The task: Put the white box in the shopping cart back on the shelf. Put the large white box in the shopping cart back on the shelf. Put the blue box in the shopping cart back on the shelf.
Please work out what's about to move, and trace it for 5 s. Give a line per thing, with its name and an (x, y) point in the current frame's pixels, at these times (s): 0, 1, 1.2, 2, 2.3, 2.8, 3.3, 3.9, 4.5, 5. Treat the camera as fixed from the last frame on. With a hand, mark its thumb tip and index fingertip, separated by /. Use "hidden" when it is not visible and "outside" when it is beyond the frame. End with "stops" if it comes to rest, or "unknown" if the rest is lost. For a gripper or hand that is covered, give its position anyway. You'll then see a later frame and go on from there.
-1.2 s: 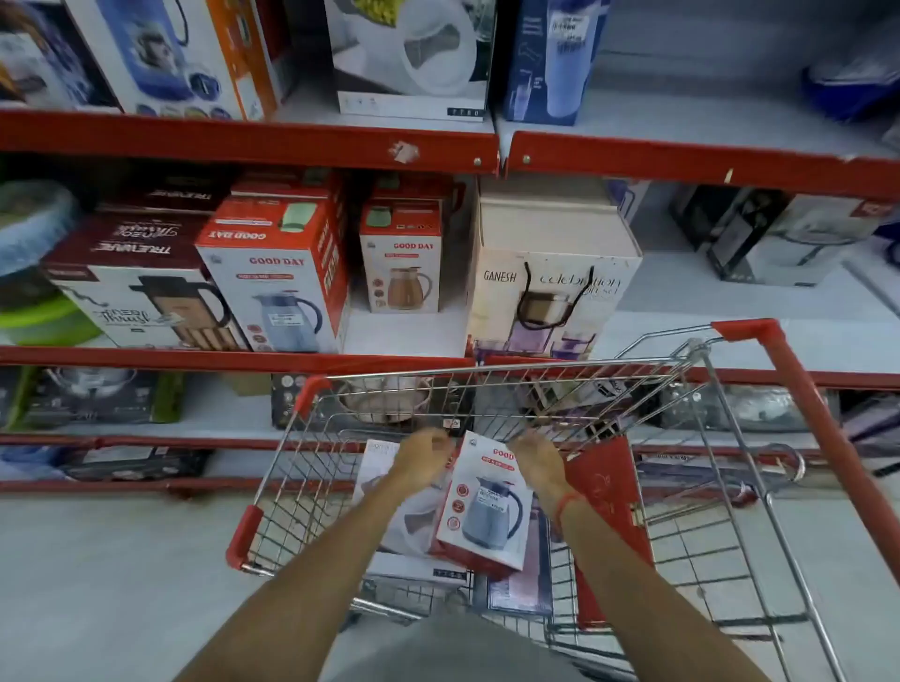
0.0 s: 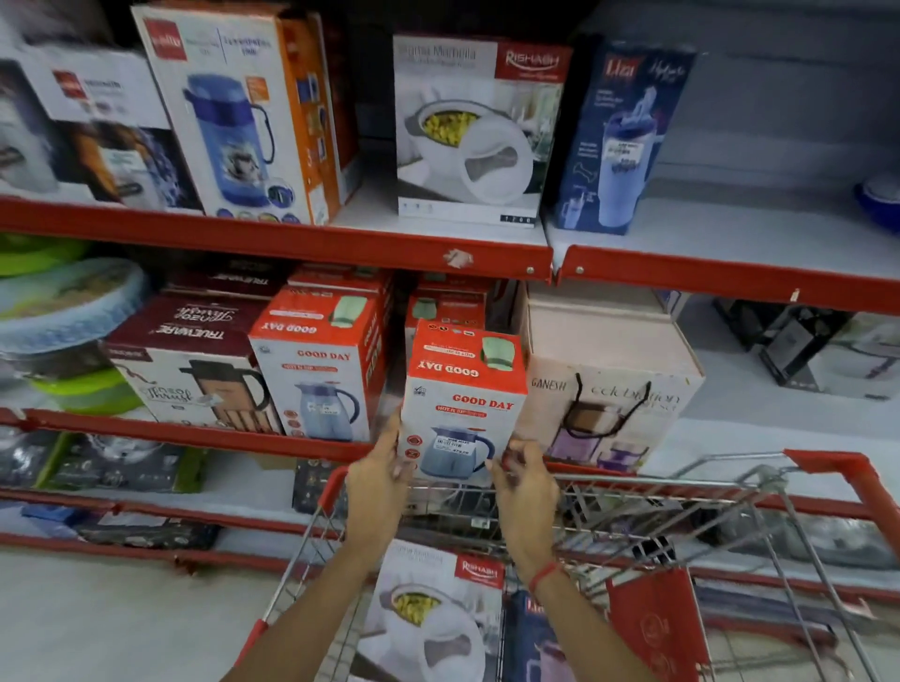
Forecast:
white and orange Good Day flask box: (460, 405) (436, 393) stops
large white Rishabh casserole box: (433, 619) (433, 619) (433, 619) (437, 608) (443, 561) (459, 278) (479, 135) (471, 162) (449, 171) (449, 171)
blue Liza tumbler box: (540, 647) (540, 647) (540, 647) (540, 647) (540, 647) (540, 647) (540, 647) (540, 647) (540, 647) (554, 676)
left hand: (412, 460)/(395, 405) (403, 479)/(384, 430) (384, 524)/(384, 509) (381, 629)/(375, 590) (374, 602)/(375, 556) (361, 335)/(337, 282) (396, 160)/(367, 117) (395, 212)/(373, 161) (482, 490)/(501, 473) (518, 649)/(533, 670)
right hand: (492, 464)/(502, 452) (478, 469)/(481, 442) (481, 532)/(484, 523) (496, 636)/(507, 615) (509, 612)/(524, 581) (547, 341)/(568, 300) (546, 176)/(570, 138) (528, 210)/(561, 168) (562, 512)/(559, 499) (585, 674)/outside

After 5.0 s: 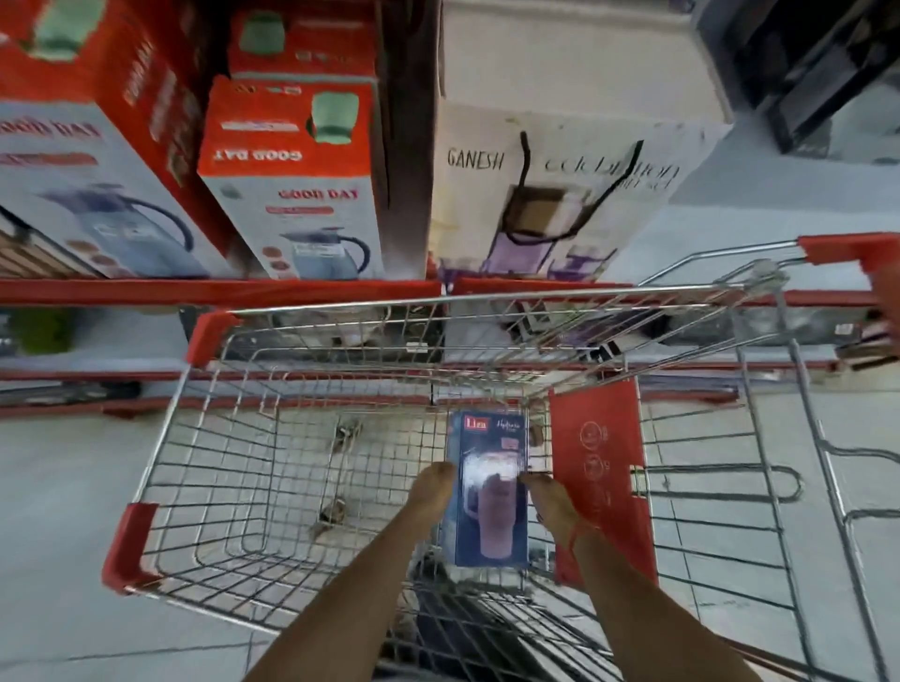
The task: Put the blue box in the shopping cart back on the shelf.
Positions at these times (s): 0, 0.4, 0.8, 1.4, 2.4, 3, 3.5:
blue Liza tumbler box: (488, 487) (475, 471) (442, 428) hidden outside outside outside
left hand: (453, 468)/(468, 484) (441, 445)/(455, 459) (383, 428)/(395, 426) unknown
right hand: (520, 477)/(516, 488) (495, 461)/(495, 463) (481, 440)/(486, 431) unknown

